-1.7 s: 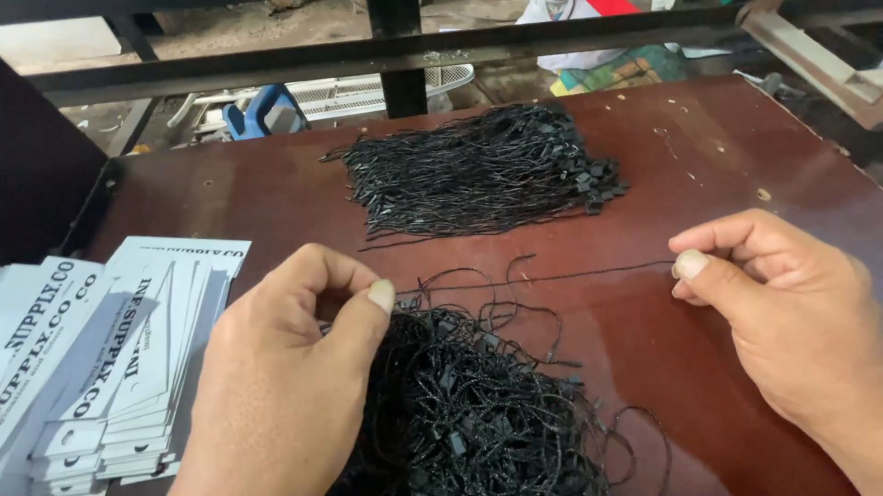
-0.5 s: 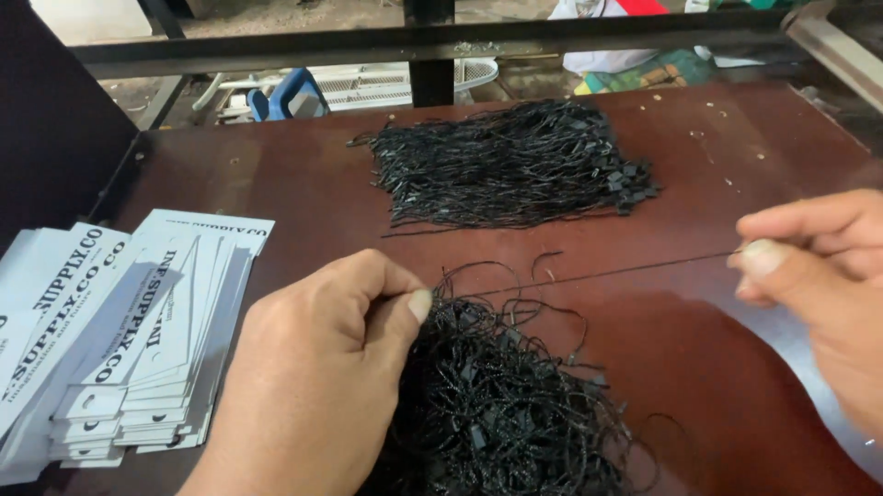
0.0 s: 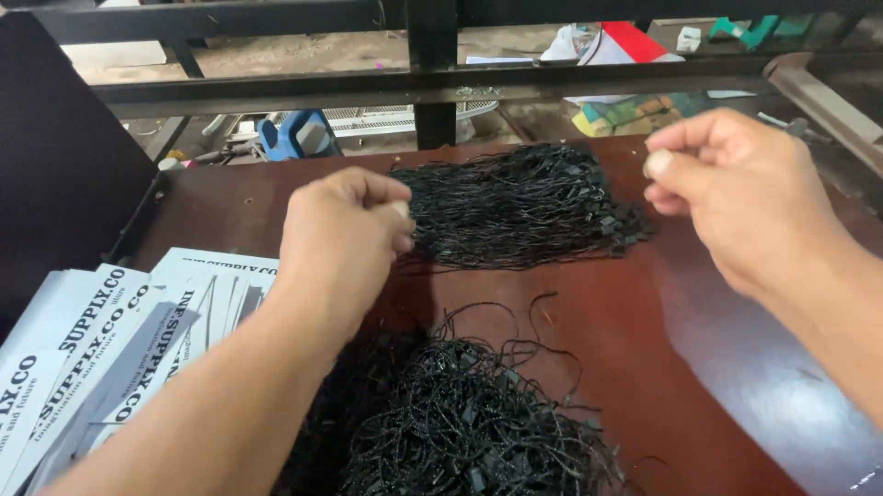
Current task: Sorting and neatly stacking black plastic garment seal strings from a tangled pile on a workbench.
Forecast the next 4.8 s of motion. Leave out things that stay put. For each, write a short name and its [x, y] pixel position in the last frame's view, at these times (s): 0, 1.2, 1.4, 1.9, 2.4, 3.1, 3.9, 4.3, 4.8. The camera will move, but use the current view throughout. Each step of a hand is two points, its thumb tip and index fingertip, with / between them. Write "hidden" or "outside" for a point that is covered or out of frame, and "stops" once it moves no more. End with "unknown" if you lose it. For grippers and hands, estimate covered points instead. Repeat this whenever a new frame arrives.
black seal string: hidden hidden hidden hidden [581, 429] [608, 424] [656, 360] [658, 347] [671, 301]
left hand: [397, 217]/[412, 205] [492, 360]/[490, 364] [487, 372]/[488, 364] [484, 375]/[485, 368] [488, 377]/[487, 365] [593, 441]/[575, 410] [592, 424]/[573, 425] [606, 480]/[566, 456] [622, 425]/[627, 432]
right hand: [655, 160]/[657, 154] [593, 408]/[568, 387] [608, 403]/[590, 401] [591, 445]/[572, 403] [598, 421]/[602, 427] [620, 406]/[616, 403] [817, 243]/[791, 247] [755, 247]/[746, 243] [797, 245]/[798, 239]

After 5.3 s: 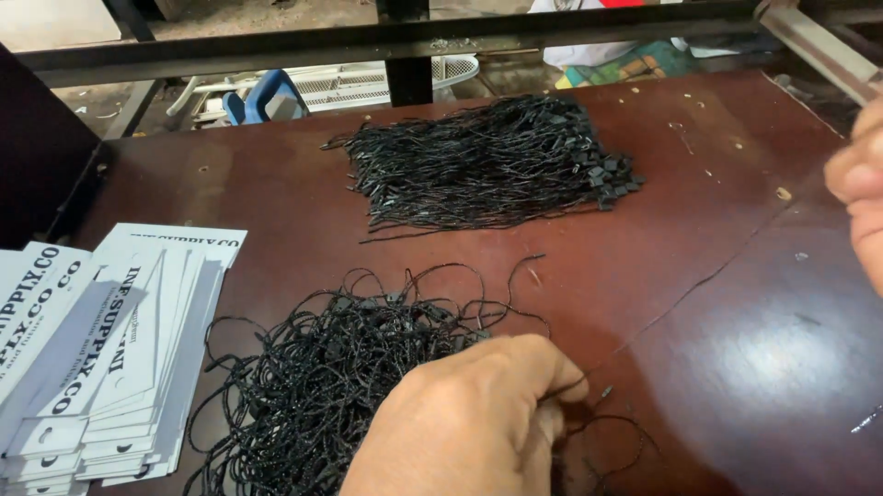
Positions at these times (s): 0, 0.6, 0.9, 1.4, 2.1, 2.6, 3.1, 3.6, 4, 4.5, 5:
black seal string: [704, 280] [615, 223] [544, 276] [519, 289] [510, 280] [510, 270] [510, 292] [494, 117] [484, 120] [478, 143] hidden
left hand: [553, 419]/[577, 387] [624, 213]/[594, 171] [483, 270]/[483, 235] [421, 289]/[420, 277] [357, 283]/[360, 301] [341, 280]/[345, 316] [331, 254]/[341, 294] [309, 121]/[332, 157] [353, 134]/[352, 158] [356, 157]/[361, 182] [345, 156]/[346, 132]

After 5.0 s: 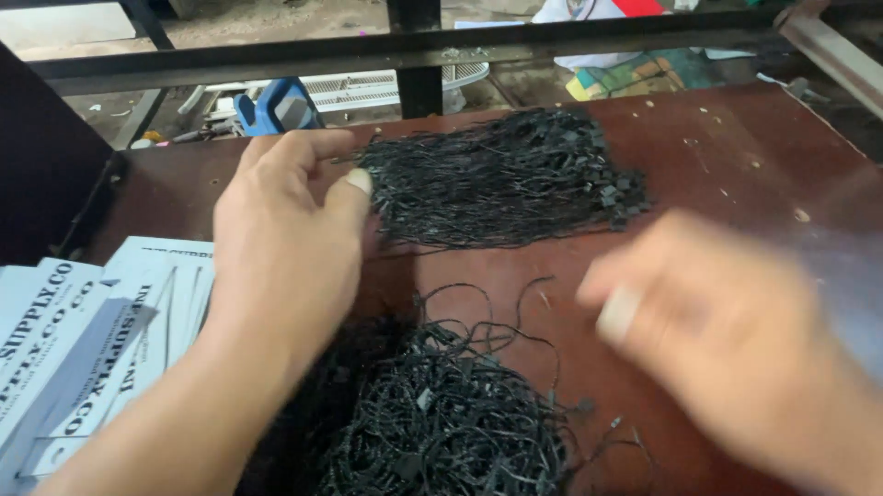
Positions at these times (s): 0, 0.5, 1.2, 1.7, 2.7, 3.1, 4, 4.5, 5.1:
black seal string: hidden [571, 422] [593, 394] [627, 285] [508, 154] [491, 163] hidden hidden hidden
left hand: [355, 181]/[356, 154] [535, 399]/[528, 389] [590, 416]/[558, 300] [565, 247]/[513, 217] [369, 179]/[374, 201] [369, 183]/[376, 195] [487, 346]/[470, 358] [478, 361]/[464, 363] [472, 367]/[459, 360]
right hand: [626, 290]/[606, 270] [586, 417]/[594, 424] [622, 376]/[629, 364] [725, 254]/[717, 239] [636, 123]/[637, 125] [604, 141]/[603, 141] [546, 381]/[531, 373] [584, 416]/[572, 415] [545, 403]/[530, 390]

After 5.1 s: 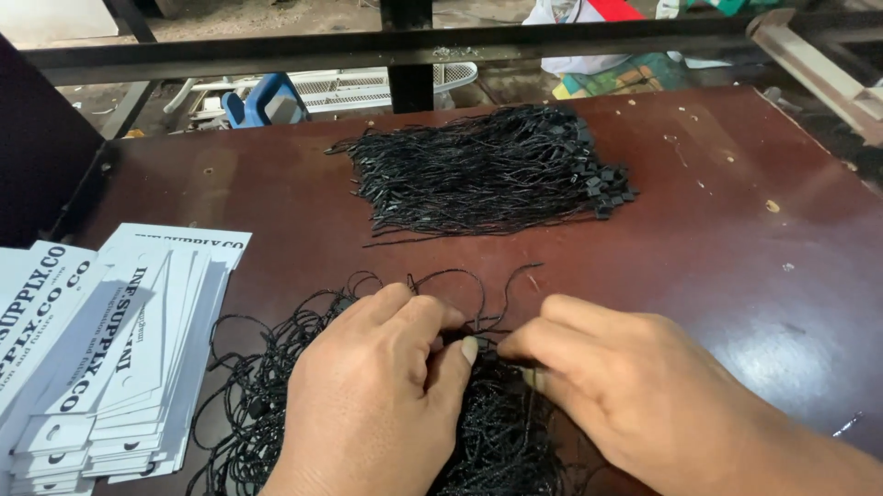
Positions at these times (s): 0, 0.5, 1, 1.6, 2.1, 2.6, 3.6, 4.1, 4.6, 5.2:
black seal string: [521, 375] [550, 377] [552, 368] [554, 347] [536, 332] [589, 325] [586, 299] [595, 247] [506, 238] [499, 136]
left hand: [463, 342]/[451, 336] [468, 340]/[457, 334] [467, 341]/[455, 337] [537, 349]/[544, 347] [471, 328]/[459, 356] [526, 345]/[513, 268] [556, 341]/[535, 235] [500, 262]/[521, 291] [337, 252]/[356, 273] [364, 152]/[369, 174]
right hand: [534, 376]/[519, 364] [577, 357]/[550, 365] [591, 348]/[572, 366] [581, 333]/[577, 344] [611, 329]/[604, 339] [597, 305]/[578, 308] [645, 236]/[631, 222] [713, 224]/[694, 215] [667, 228]/[647, 216] [630, 111]/[624, 115]

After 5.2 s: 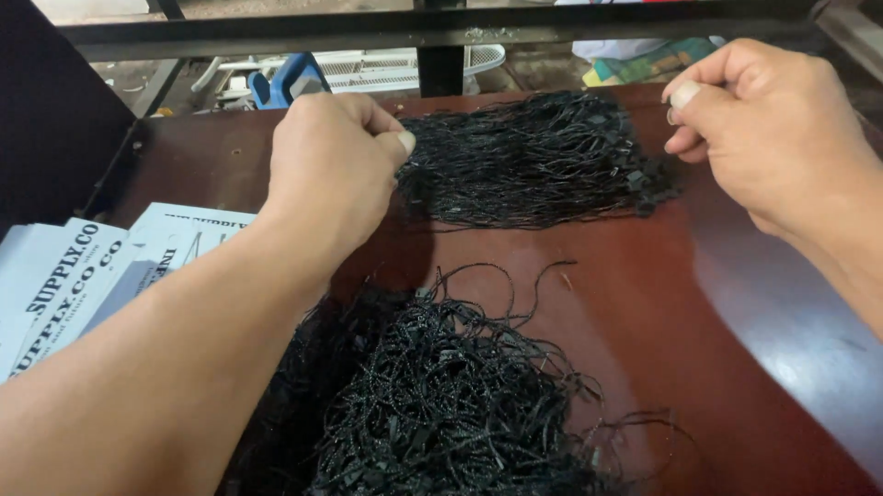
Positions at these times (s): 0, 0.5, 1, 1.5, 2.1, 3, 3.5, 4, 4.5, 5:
black seal string: hidden hidden hidden hidden hidden hidden hidden [665, 450] [675, 384] [687, 325]
left hand: [396, 139]/[401, 162] [415, 150]/[419, 167] [408, 195]/[422, 176] [487, 321]/[481, 334] [485, 325]/[484, 329] [480, 318]/[482, 329] [480, 321]/[481, 326] [481, 320]/[483, 329] [626, 334]/[588, 237] [747, 320]/[642, 221]
right hand: [682, 102]/[675, 106] [647, 116]/[635, 110] [608, 284]/[578, 266] [587, 393]/[565, 372] [591, 448]/[624, 459] [665, 401]/[643, 387] [651, 468]/[656, 431] [717, 373]/[691, 358] [694, 265]/[658, 258] [684, 237]/[664, 203]

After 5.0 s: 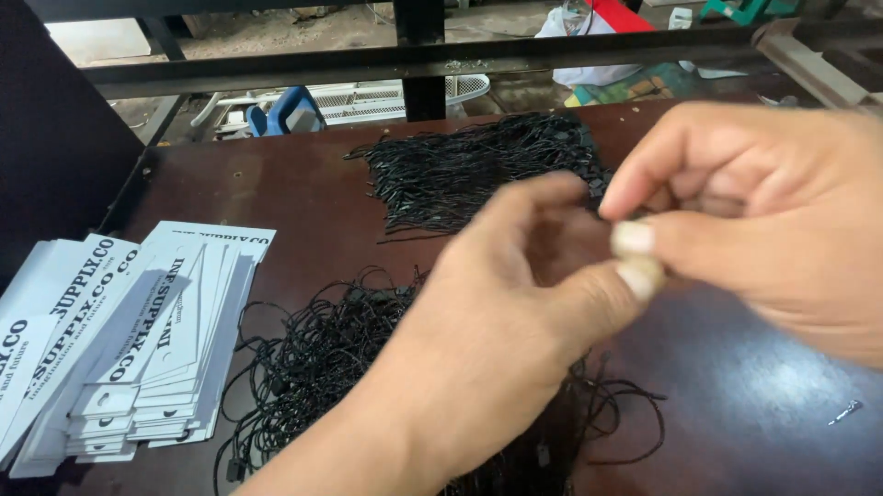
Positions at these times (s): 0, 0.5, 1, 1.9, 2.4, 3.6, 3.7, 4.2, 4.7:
black seal string: [624, 296] [635, 245] [564, 206] [507, 187] [509, 134] hidden hidden hidden hidden
black seal string: hidden hidden hidden hidden hidden hidden [559, 383] [573, 368] [568, 350]
left hand: [642, 272]/[580, 212] [636, 241]/[627, 229] [441, 235]/[421, 279] [381, 171]/[376, 214] [381, 148]/[394, 138] [511, 318]/[501, 318] [508, 331]/[498, 329] [502, 332]/[492, 332] [581, 346]/[609, 279]
right hand: [624, 228]/[606, 201] [627, 187]/[612, 191] [703, 168]/[696, 161] [641, 198]/[626, 207] [625, 123]/[630, 122] [569, 372]/[554, 365] [571, 367]/[576, 376] [615, 330]/[578, 337] [572, 299]/[570, 316]

